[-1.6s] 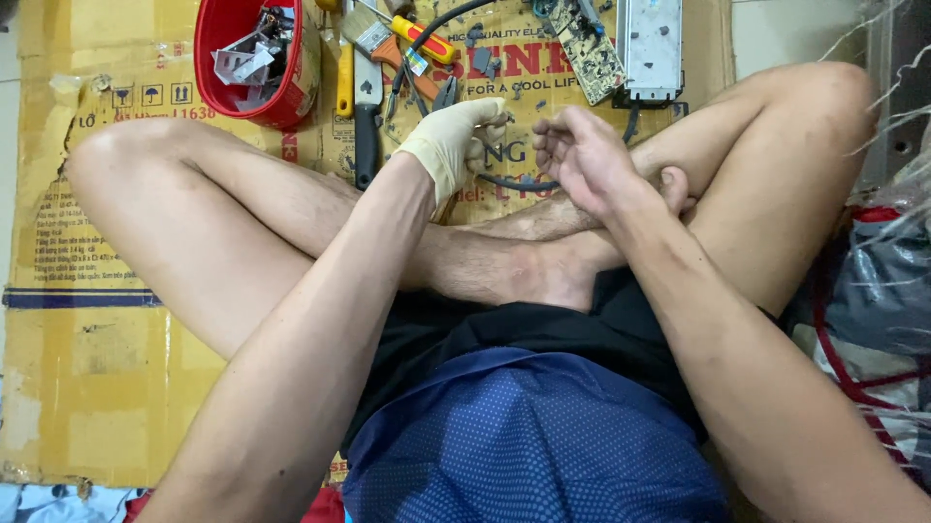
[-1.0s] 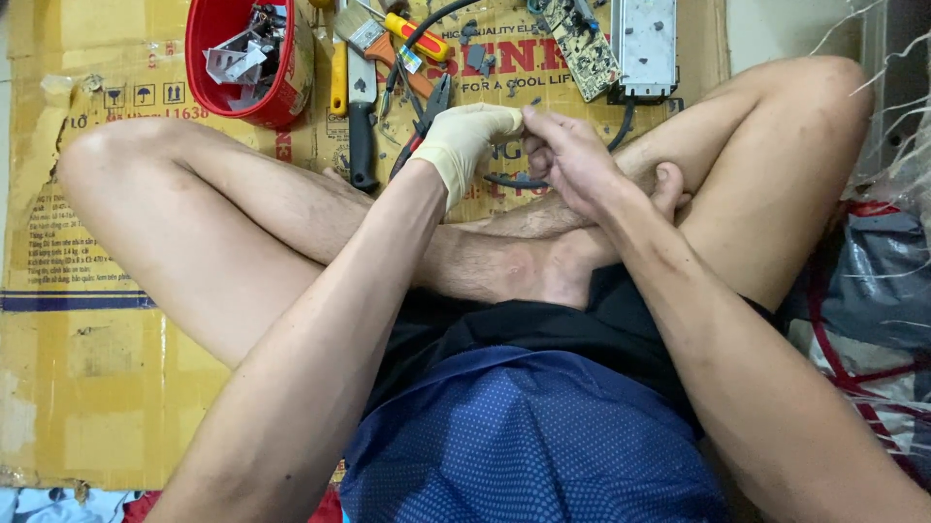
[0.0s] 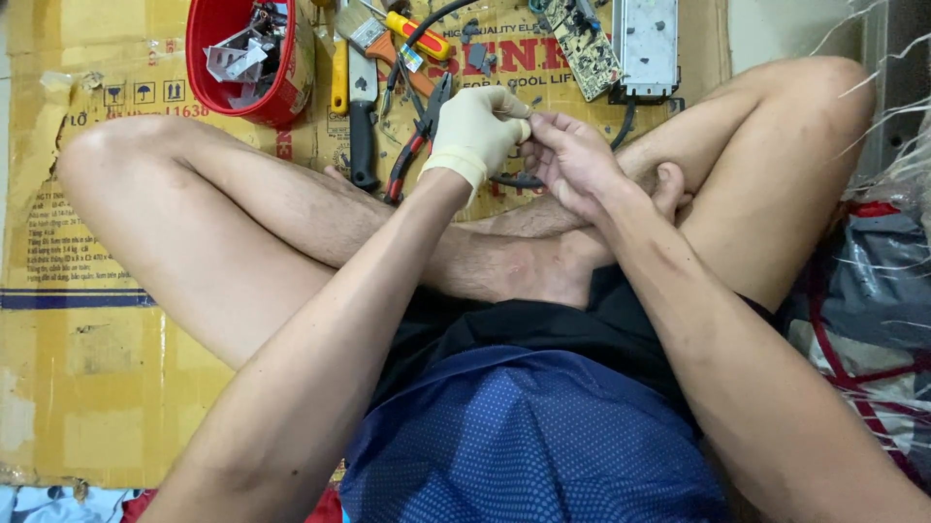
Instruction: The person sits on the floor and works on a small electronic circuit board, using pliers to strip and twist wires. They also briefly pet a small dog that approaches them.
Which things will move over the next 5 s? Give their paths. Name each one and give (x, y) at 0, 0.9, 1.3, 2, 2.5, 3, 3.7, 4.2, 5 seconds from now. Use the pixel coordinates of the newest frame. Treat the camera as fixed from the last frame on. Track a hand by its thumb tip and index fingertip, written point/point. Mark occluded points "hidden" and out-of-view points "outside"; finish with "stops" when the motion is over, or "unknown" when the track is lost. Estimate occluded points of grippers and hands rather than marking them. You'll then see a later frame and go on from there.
small copper wire coil component: (527, 126) (518, 133) (523, 131) (493, 128) (448, 122) hidden hidden (493, 147) (505, 136)
left hand: (517, 131)/(523, 121) (512, 129)/(512, 124) (511, 131)/(518, 124) (495, 112)/(495, 115) (397, 92)/(431, 104) (366, 80)/(391, 85) (357, 69)/(387, 86) (479, 147)/(499, 98) (486, 141)/(478, 137)
right hand: (536, 120)/(530, 120) (525, 130)/(521, 128) (532, 129)/(523, 131) (537, 120)/(535, 127) (461, 103)/(466, 106) outside (477, 99)/(448, 109) (507, 146)/(501, 130) (520, 134)/(527, 115)

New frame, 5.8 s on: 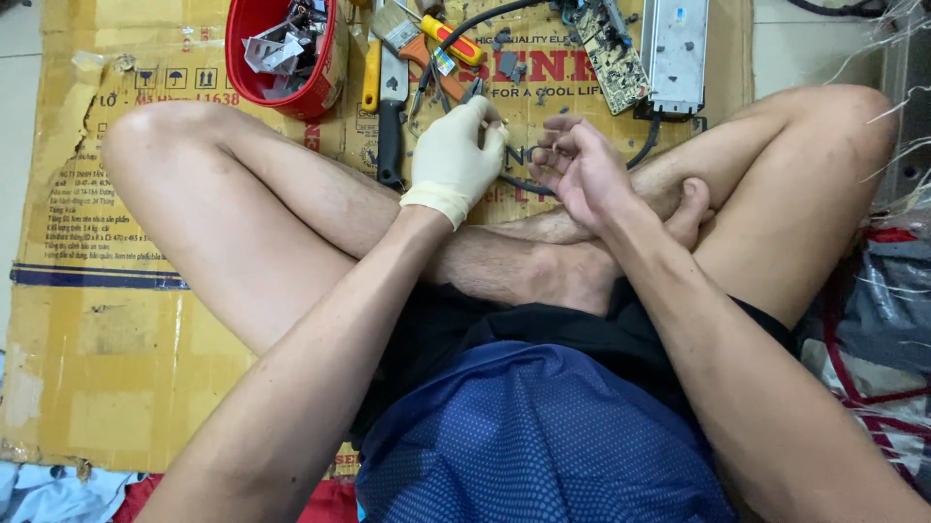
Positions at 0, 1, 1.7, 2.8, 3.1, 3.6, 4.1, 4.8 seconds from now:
small copper wire coil component: (503, 128) hidden (521, 148) hidden hidden hidden hidden (483, 118)
left hand: (496, 132)/(492, 132) (483, 116)/(482, 122) (507, 140)/(502, 136) (474, 116)/(477, 128) (459, 105)/(463, 115) (416, 98)/(434, 99) (394, 49)/(405, 53) (486, 129)/(485, 118)
right hand: (565, 140)/(552, 120) (560, 129)/(560, 132) (530, 146)/(521, 143) (569, 123)/(567, 139) (529, 131)/(544, 140) outside (462, 116)/(468, 147) (480, 88)/(485, 119)

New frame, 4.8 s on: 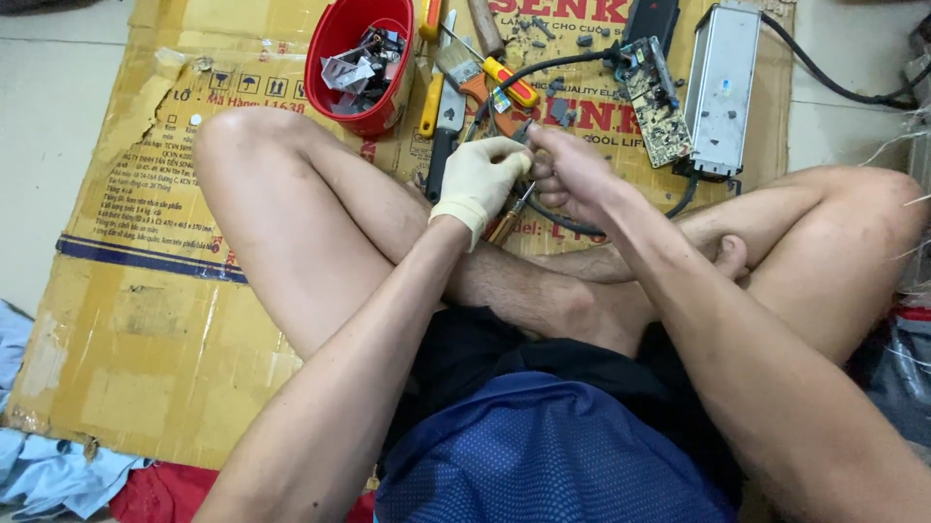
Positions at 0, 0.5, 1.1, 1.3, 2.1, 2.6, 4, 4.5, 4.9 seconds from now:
small copper wire coil component: (528, 154) (540, 170) (553, 188) stops
thin copper wire strand: (522, 157) (446, 108) (346, 45) stops
left hand: (530, 164)/(529, 154) (340, 10)/(347, 37) (545, 158)/(543, 145) (555, 180)/(559, 158) (558, 186)/(559, 177) (551, 179)/(552, 170) (549, 183)/(552, 181) (545, 182)/(548, 180) (540, 180)/(544, 178)
right hand: (530, 126)/(530, 155) (579, 200)/(573, 185) (565, 188)/(566, 183) (565, 185)/(567, 177) (563, 185)/(567, 178) (589, 177)/(589, 179) (571, 182)/(559, 187) (565, 182)/(563, 188) (560, 189)/(560, 198)

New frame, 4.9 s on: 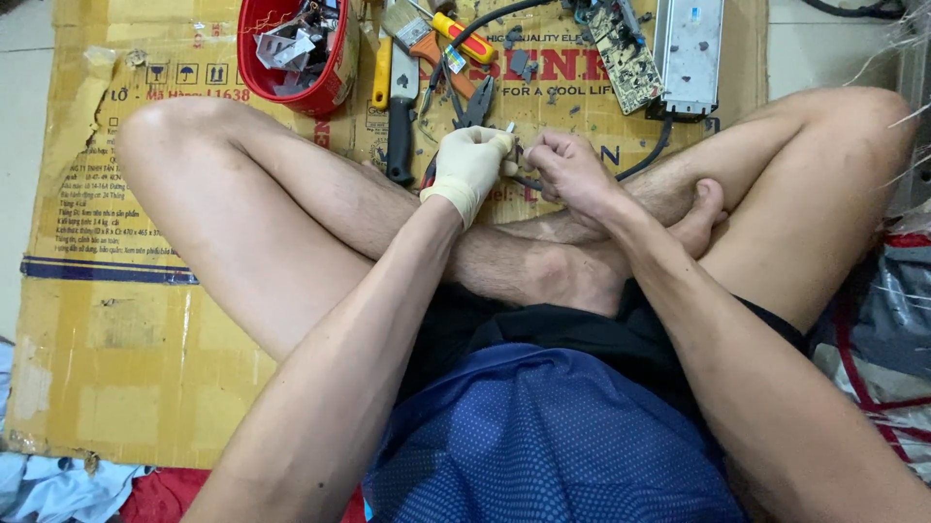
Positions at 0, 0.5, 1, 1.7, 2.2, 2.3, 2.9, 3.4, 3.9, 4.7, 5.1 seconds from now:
small copper wire coil component: (518, 148) (520, 154) (520, 154) (495, 136) (529, 149) (536, 153) (524, 157) (532, 144) (539, 150) (518, 157) (527, 148)
left hand: (507, 146)/(512, 144) (508, 144)/(510, 145) (508, 156)/(515, 157) (488, 120)/(490, 122) (527, 151)/(531, 150) (533, 164)/(541, 162) (515, 160)/(521, 168) (531, 153)/(535, 150) (533, 158)/(540, 153) (507, 152)/(511, 156) (522, 142)/(523, 148)
right hand: (528, 154)/(528, 163) (540, 156)/(535, 168) (563, 132)/(556, 148) (541, 162)/(543, 165) (536, 144)/(544, 156) (552, 136)/(553, 153) (555, 141)/(557, 163) (536, 133)/(527, 133) (544, 143)/(547, 158) (538, 160)/(539, 175) (554, 122)/(535, 139)

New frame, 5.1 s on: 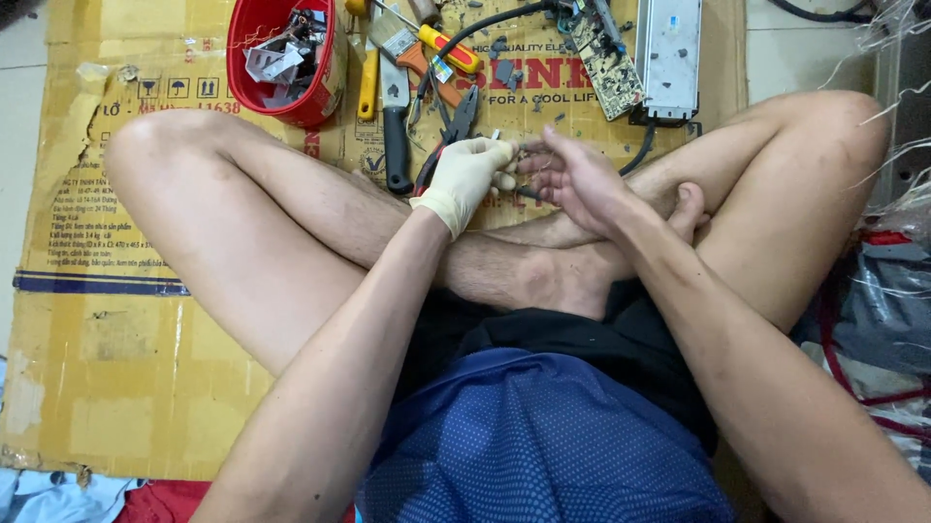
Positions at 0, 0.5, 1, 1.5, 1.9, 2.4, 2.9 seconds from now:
left hand: (513, 147)/(515, 152) (521, 164)/(525, 157) (513, 164)/(515, 149) (510, 155)/(505, 145) (517, 163)/(517, 157) (509, 149)/(512, 140) (521, 174)/(526, 176)
right hand: (544, 127)/(526, 143) (534, 149)/(538, 156) (525, 159)/(530, 164) (522, 158)/(523, 167) (531, 150)/(529, 155) (537, 153)/(537, 155) (545, 140)/(546, 145)

